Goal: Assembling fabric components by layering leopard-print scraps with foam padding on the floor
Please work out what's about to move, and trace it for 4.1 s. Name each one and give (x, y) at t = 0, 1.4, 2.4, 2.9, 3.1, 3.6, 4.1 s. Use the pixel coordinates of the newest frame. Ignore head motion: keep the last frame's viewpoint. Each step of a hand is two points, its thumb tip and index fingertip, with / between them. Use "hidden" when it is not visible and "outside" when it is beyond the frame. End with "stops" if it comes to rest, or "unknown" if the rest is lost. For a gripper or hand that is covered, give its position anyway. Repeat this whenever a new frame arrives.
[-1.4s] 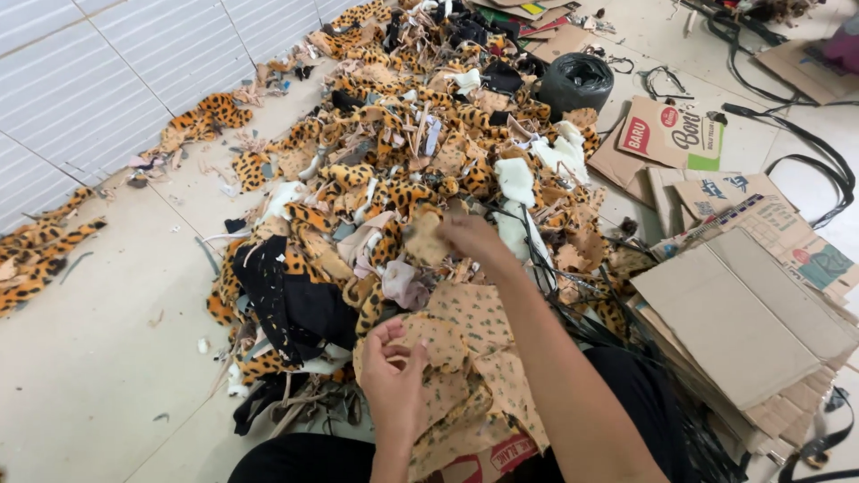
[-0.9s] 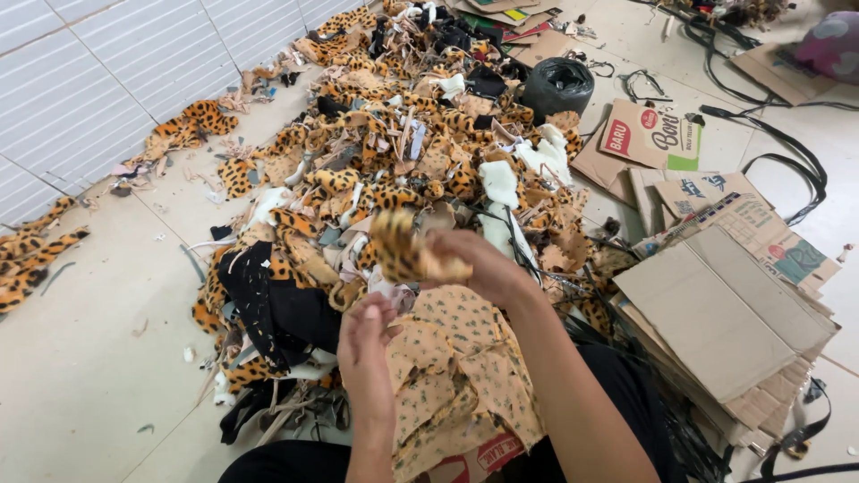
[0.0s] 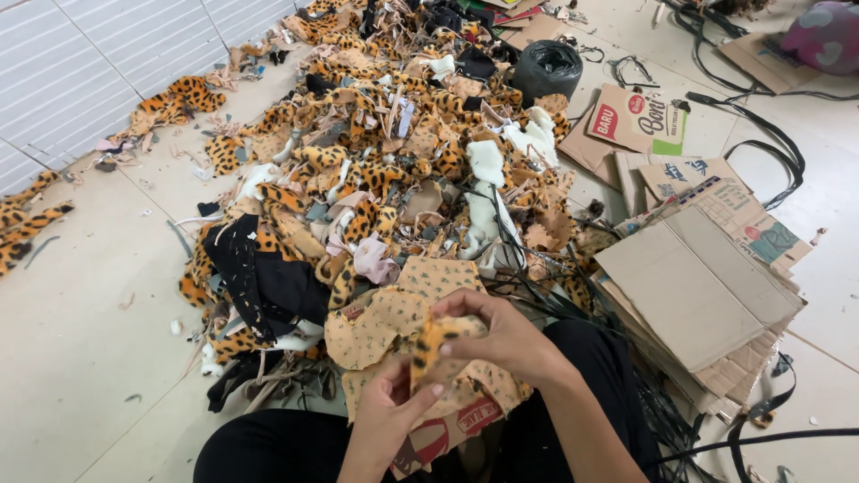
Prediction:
large leopard-print scrap with tan backing: (440, 343) (436, 413) (436, 409) (442, 382) (437, 388) (431, 398) (431, 398)
bunch of pink, beige and white fabric strips: (362, 247) (362, 247) (362, 247) (362, 247) (362, 247) (362, 247) (354, 226)
left hand: (445, 386)/(436, 358) (417, 444)/(390, 403) (402, 442)/(380, 428) unknown
right hand: (448, 352)/(436, 322) (475, 415)/(483, 401) (475, 394)/(487, 388) (479, 386)/(489, 377) (482, 383)/(489, 377) (432, 285)/(430, 274) (378, 250)/(366, 251)

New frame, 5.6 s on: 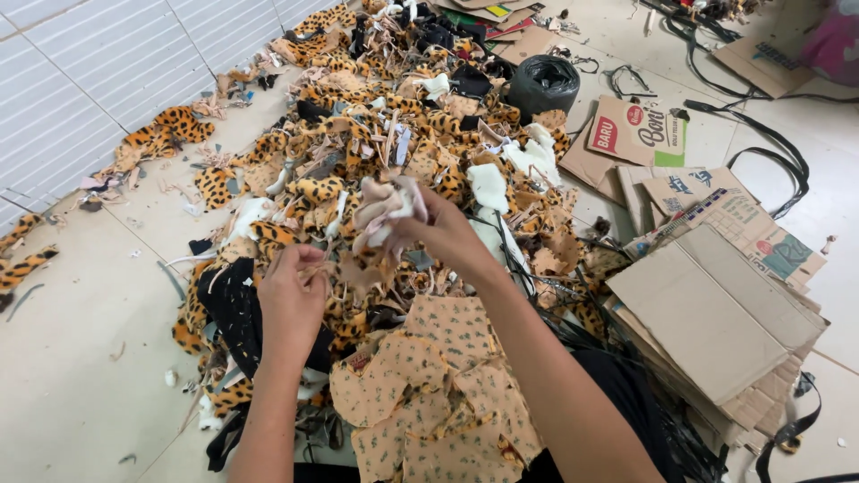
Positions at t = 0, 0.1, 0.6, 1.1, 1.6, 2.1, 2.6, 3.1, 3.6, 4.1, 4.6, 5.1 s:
bunch of pink, beige and white fabric strips: (389, 215) (395, 203) (425, 203) (435, 186) (446, 398) (439, 434) (425, 414) (431, 427) (450, 444) (458, 452) (453, 433) (450, 428)
left hand: (318, 274)/(318, 258) (327, 285)/(324, 260) (359, 271)/(361, 270) (417, 321)/(354, 267) (375, 388)/(395, 368) (438, 419)/(393, 392) (383, 386)/(371, 367) (397, 399)/(389, 380) (407, 452)/(414, 424) (423, 396)/(418, 395) (406, 380)/(389, 354) (430, 434)/(422, 448)
right hand: (396, 224)/(394, 196) (405, 208)/(401, 184) (447, 193)/(444, 179) (455, 181)/(445, 169) (471, 371)/(460, 362) (450, 410)/(449, 361) (464, 353)/(455, 303) (440, 381)/(420, 347) (485, 365)/(474, 362) (472, 362)/(456, 351) (463, 345)/(452, 317) (474, 418)/(481, 414)

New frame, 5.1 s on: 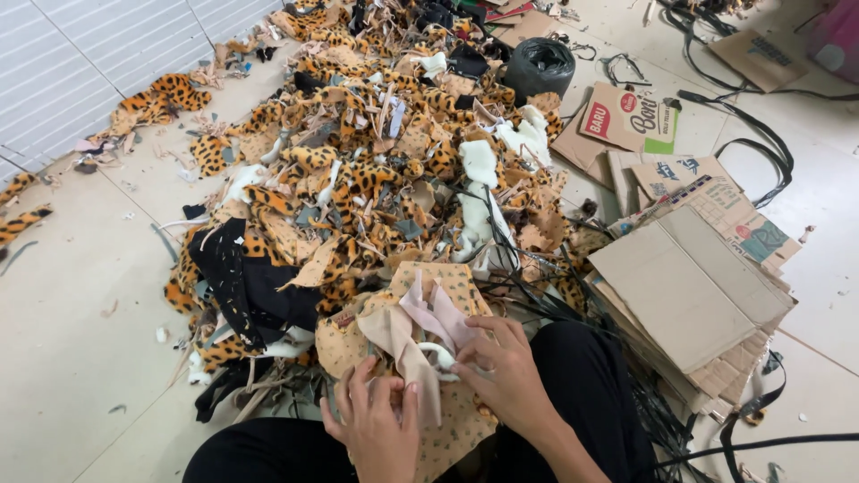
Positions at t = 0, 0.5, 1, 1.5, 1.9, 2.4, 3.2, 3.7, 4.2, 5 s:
left hand: (412, 385)/(404, 398) (410, 386)/(396, 391) (421, 378)/(400, 338) (417, 372)/(399, 332) (357, 336)/(346, 312) (338, 378)/(319, 371) (378, 415)/(356, 407) (363, 409)/(347, 401) (397, 381)/(366, 341) (423, 362)/(408, 321)
right hand: (454, 369)/(461, 365) (452, 364)/(462, 361) (414, 363)/(417, 318) (413, 358)/(410, 317) (413, 357)/(414, 317) (412, 355)/(411, 316) (407, 352)/(409, 316) (408, 347)/(407, 313) (427, 349)/(424, 308) (428, 351)/(420, 316)

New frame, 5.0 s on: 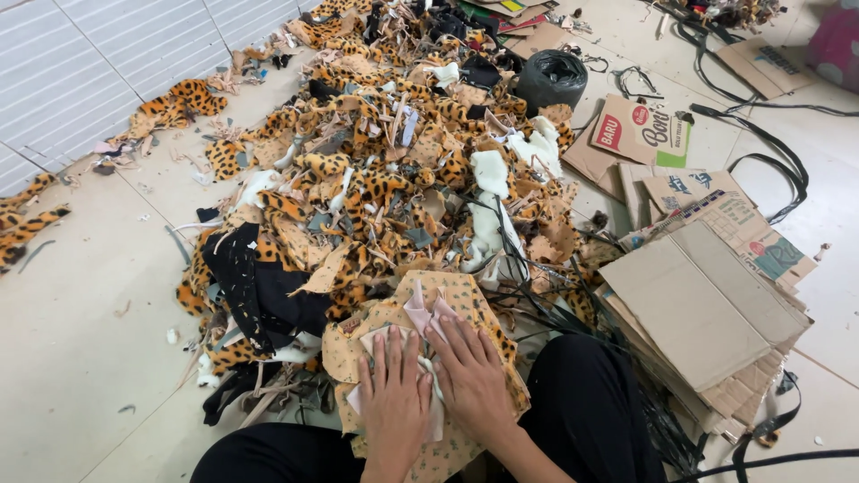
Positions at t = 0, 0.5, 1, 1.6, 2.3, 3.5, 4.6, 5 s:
plain tan fabric scrap: hidden hidden (413, 204) (396, 254) (378, 330) (347, 342) (338, 346) (338, 346)
small leopard-print scrap: hidden hidden hidden hidden hidden hidden (425, 208) (425, 291)
left hand: (428, 374)/(414, 332) (398, 334)/(399, 322) (386, 311)/(394, 304) (398, 280)/(424, 259) (354, 342)/(339, 319) (394, 352)/(383, 321) (392, 318)/(382, 292) (406, 318)/(409, 290)
right hand: (434, 363)/(426, 327) (436, 265)/(432, 260) (431, 204)/(418, 197) (428, 284)/(424, 294) (399, 318)/(393, 300) (391, 322)/(387, 323) (434, 208)/(438, 220) (435, 277)/(432, 275)

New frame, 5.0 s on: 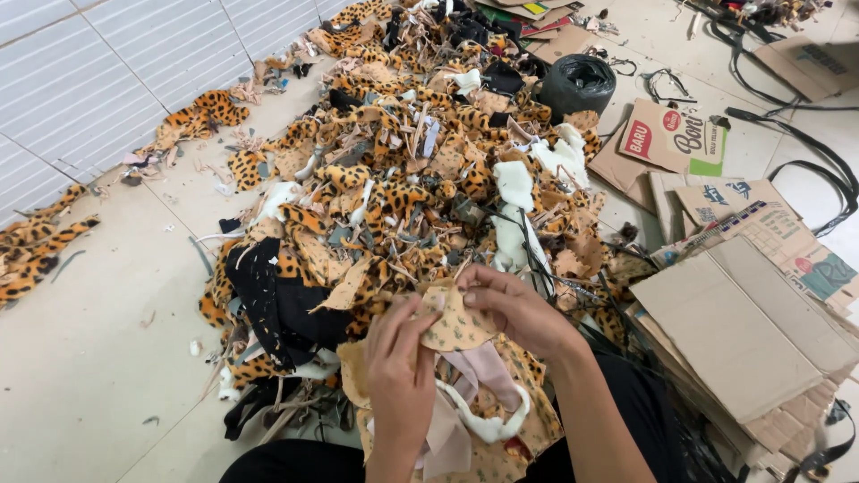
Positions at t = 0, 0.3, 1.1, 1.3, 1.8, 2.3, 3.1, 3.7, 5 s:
small leopard-print scrap: (454, 319) (446, 367) (452, 320) (453, 320) (478, 334) stops
white foam padding piece: (514, 215) (514, 215) (514, 215) (514, 215) (514, 215) (514, 215) (503, 223) (464, 243) (472, 243)
left hand: (431, 341)/(434, 313) (419, 343)/(429, 325) (421, 327)/(410, 318) (423, 328)/(408, 318) (439, 349)/(425, 320) (441, 359)/(424, 324) (443, 358)/(423, 321) (442, 360)/(424, 323) (484, 259)/(465, 263)
right hand: (462, 300)/(459, 299) (454, 378)/(435, 308) (465, 312)/(467, 314) (467, 314)/(478, 321) (448, 333)/(448, 301) (440, 341)/(441, 307) (492, 261)/(522, 249) (478, 247)/(499, 227) (491, 247)/(499, 208)

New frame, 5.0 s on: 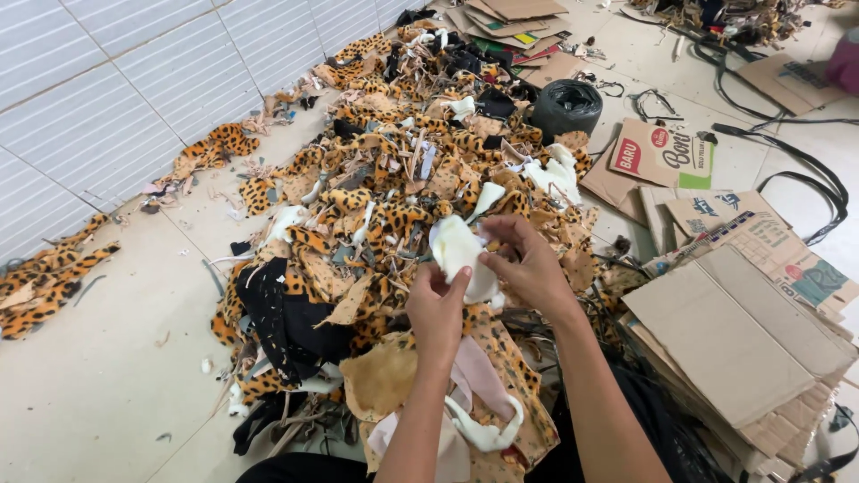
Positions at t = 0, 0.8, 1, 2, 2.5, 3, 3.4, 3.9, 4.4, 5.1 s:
white foam padding piece: (460, 255) (462, 323) (467, 337) (483, 399) (497, 403) (503, 406) (496, 404) stops
rounded leopard-print scrap: hidden hidden hidden hidden hidden hidden hidden hidden (513, 294) (447, 379)
left hand: (474, 269)/(456, 274) (452, 320)/(439, 301) (438, 331)/(435, 315) (450, 390)/(439, 379) (497, 388)/(493, 350) (503, 389)/(486, 344) (484, 379)/(460, 340) (463, 373)/(445, 340) (451, 358)/(437, 330) (443, 378)/(444, 362)
right hand: (479, 258)/(485, 222) (466, 314)/(447, 307) (482, 329)/(482, 326) (495, 357)/(496, 337) (500, 385)/(507, 339) (524, 424)/(531, 369) (493, 385)/(484, 362) (512, 309)/(500, 307) (515, 303)/(516, 298) (474, 354)/(463, 344)

